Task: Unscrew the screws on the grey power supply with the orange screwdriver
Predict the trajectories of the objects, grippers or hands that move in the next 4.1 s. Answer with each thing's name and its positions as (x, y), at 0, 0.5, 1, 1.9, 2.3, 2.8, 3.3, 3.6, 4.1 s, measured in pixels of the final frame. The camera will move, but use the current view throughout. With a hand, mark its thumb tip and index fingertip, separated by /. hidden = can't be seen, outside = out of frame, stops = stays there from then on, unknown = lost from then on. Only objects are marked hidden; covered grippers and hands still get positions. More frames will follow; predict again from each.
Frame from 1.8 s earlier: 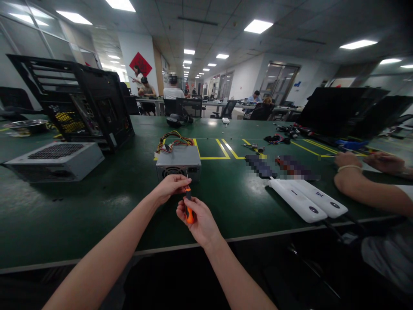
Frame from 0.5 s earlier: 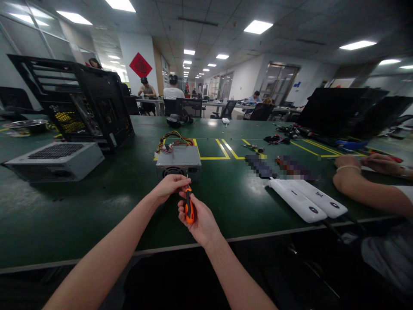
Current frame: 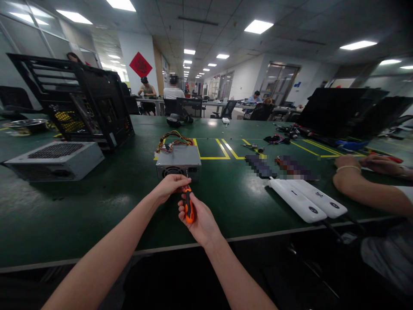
left hand: (192, 180)/(189, 185) (193, 180)/(189, 184) (193, 181)/(188, 186) (192, 179)/(189, 186) (192, 180)/(189, 187) (181, 173)/(182, 179) (170, 187)/(170, 187) stops

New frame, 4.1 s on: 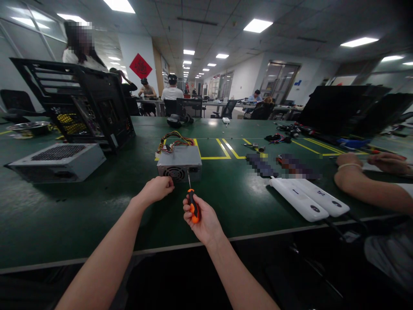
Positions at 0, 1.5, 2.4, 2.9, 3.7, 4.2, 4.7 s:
left hand: (173, 188)/(173, 189) (184, 177)/(188, 172) (175, 181)/(174, 184) (177, 189)/(176, 188) (177, 169)/(176, 169) (175, 170)/(175, 162) (175, 170)/(175, 161)
right hand: (194, 195)/(190, 196) (194, 195)/(190, 196) (196, 196)/(193, 197) (196, 196)/(192, 197) (195, 196)/(190, 198) (190, 199)/(186, 202) (188, 200)/(185, 203)

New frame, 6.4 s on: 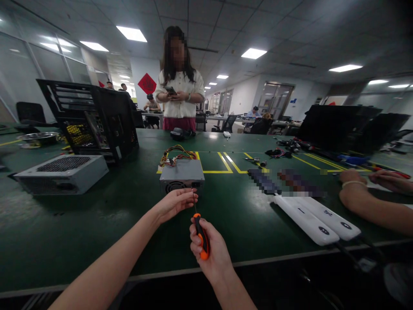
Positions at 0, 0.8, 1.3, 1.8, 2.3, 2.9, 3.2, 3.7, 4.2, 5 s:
orange and black screwdriver: (199, 229) (207, 222) (207, 221) (207, 221) (207, 219) (205, 219) (206, 220) (206, 218) (208, 217) (208, 214)
left hand: (194, 194)/(197, 190) (197, 198)/(199, 190) (196, 199)/(199, 192) (198, 198)/(202, 189) (199, 199)/(203, 190) (205, 202)/(210, 202) (207, 201)/(208, 204) (208, 198)/(205, 204) (212, 196)/(204, 204) (207, 193)/(208, 202)
right hand: (199, 219)/(196, 221) (206, 213)/(204, 212) (207, 213)/(204, 212) (207, 212)/(204, 211) (207, 211)/(204, 211) (205, 208)/(201, 210) (203, 212)/(203, 212) (205, 212)/(203, 211) (199, 227)/(207, 208) (208, 240)/(205, 223)

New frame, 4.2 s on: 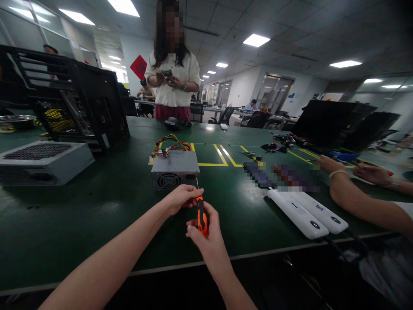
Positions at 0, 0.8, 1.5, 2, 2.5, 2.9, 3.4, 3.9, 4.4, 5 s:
left hand: (206, 191)/(197, 198) (201, 187)/(202, 196) (189, 188)/(191, 184) (190, 191)/(192, 178) (190, 192)/(193, 178) (189, 193)/(192, 178) (190, 193)/(192, 178) stops
right hand: (190, 223)/(200, 203) (200, 236)/(197, 219) (204, 238)/(200, 215) (202, 240)/(198, 217) (201, 239)/(198, 218) (201, 242)/(200, 218) (199, 242)/(201, 221) (201, 238)/(199, 218) stops

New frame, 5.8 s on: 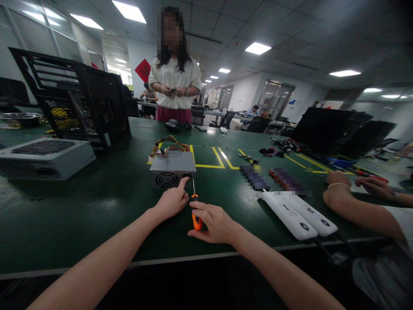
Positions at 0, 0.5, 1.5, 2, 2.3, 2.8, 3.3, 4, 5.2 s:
orange and black screwdriver: (196, 208) (195, 208) (195, 207) (196, 208) (196, 208) (195, 208) (195, 209) (198, 215) (201, 216)
left hand: (186, 195)/(188, 178) (186, 195)/(188, 178) (186, 195)/(188, 178) (185, 195)/(188, 178) (185, 195)/(188, 178) (185, 195)/(188, 178) (160, 164)/(145, 153) (161, 170)/(162, 164) (186, 189)/(181, 171)
right hand: (191, 235)/(192, 214) (192, 235)/(191, 215) (193, 232)/(191, 215) (192, 233)/(192, 215) (191, 232)/(193, 215) (191, 234)/(189, 216) (191, 234)/(190, 216) (192, 243)/(192, 222) (197, 246)/(194, 221)

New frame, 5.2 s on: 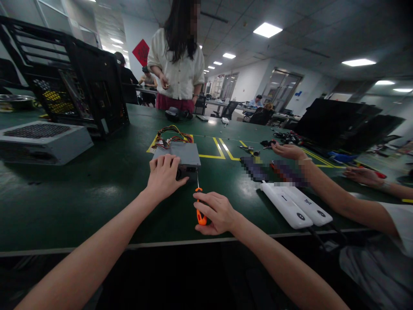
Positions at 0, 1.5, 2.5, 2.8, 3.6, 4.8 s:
orange and black screwdriver: (200, 203) (196, 203) (197, 203) (198, 204) (202, 201) (209, 196)
left hand: (186, 178)/(180, 159) (188, 182)/(193, 171) (188, 183)/(193, 172) (190, 187)/(197, 176) (188, 186)/(196, 171) (193, 169)/(191, 163)
right hand: (195, 231)/(193, 207) (192, 229)/(190, 210) (192, 229)/(189, 207) (191, 230)/(193, 209) (195, 228)/(194, 206) (203, 202)/(205, 199)

